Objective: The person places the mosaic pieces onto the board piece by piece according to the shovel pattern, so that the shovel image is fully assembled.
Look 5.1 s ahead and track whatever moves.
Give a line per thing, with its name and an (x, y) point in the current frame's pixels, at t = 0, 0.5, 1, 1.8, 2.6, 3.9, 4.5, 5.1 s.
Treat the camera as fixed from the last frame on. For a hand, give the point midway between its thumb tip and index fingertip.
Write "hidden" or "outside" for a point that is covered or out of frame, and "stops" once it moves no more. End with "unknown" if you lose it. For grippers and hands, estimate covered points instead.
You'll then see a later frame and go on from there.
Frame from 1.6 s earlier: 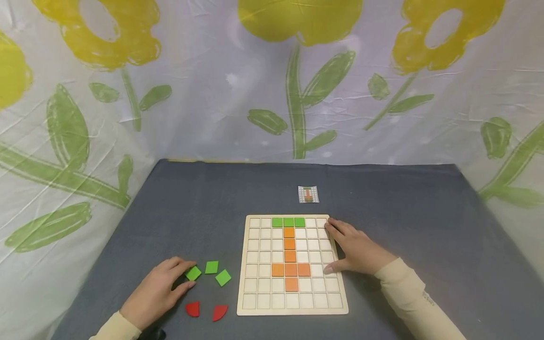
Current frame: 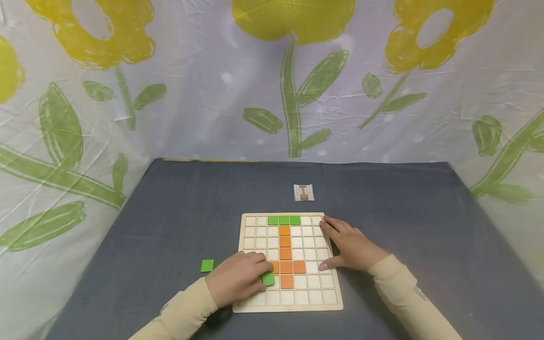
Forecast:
green square tile: (207, 265) (207, 265) (207, 265) (207, 265) (208, 266) (240, 257) (275, 266) (295, 280)
left hand: (264, 277) (267, 281) (266, 280) (259, 273) (206, 267) (239, 259) (273, 263) (291, 281)

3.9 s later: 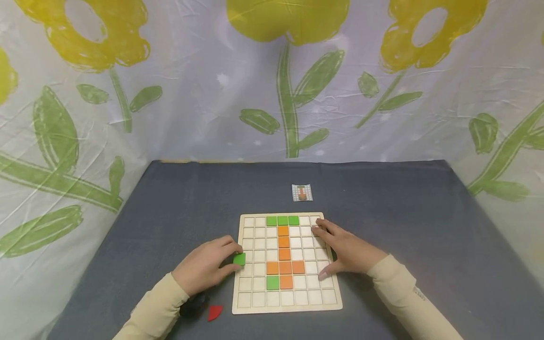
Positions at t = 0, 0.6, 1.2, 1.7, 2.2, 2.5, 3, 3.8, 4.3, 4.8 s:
green square tile: (239, 259) (274, 266) (293, 281) (297, 280) stops
left hand: (237, 260) (272, 264) (290, 281) (294, 282) (293, 281) (294, 281) (293, 277) (213, 267) (221, 277) (218, 279)

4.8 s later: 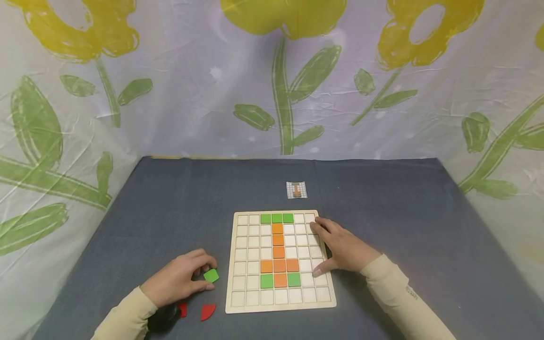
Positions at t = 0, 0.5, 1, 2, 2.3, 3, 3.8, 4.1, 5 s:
green square tile: (211, 276) (218, 271) (242, 267) (278, 296) stops
left hand: (211, 278) (217, 271) (241, 267) (275, 297) (277, 299) (277, 299) (273, 293) (236, 281) (185, 308)

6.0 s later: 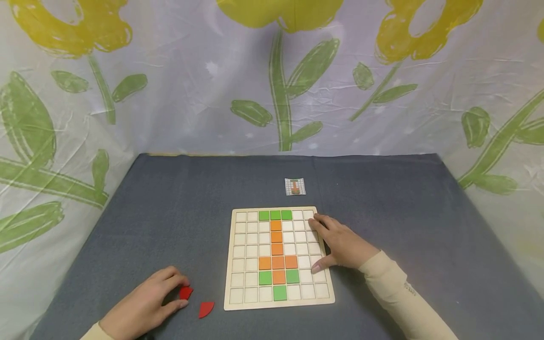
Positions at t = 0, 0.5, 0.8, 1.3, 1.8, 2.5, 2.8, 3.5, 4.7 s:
red quarter-circle tile: (185, 293) (193, 281) (208, 275) (244, 274) (262, 292) stops
red quarter-circle tile: (206, 309) (206, 309) (206, 309) (206, 309) hidden hidden hidden hidden (217, 303)
left hand: (187, 295) (195, 283) (211, 277) (244, 276) (262, 293) (260, 292) (261, 292) (250, 291) (219, 310)

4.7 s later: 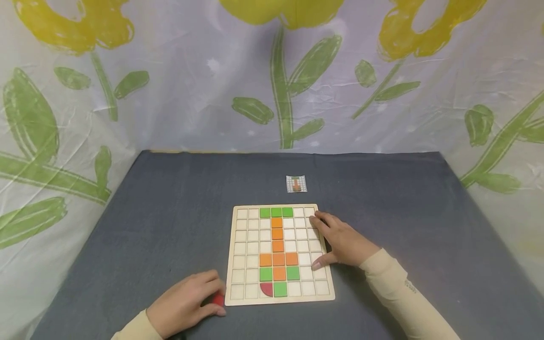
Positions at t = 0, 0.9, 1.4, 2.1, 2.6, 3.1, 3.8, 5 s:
red quarter-circle tile: (218, 299) (217, 303) (210, 296) (244, 265) (279, 265) (293, 282) (294, 290) (293, 287)
left hand: (220, 305) (218, 308) (212, 297) (243, 264) (275, 266) (286, 285) (289, 293) (290, 286)

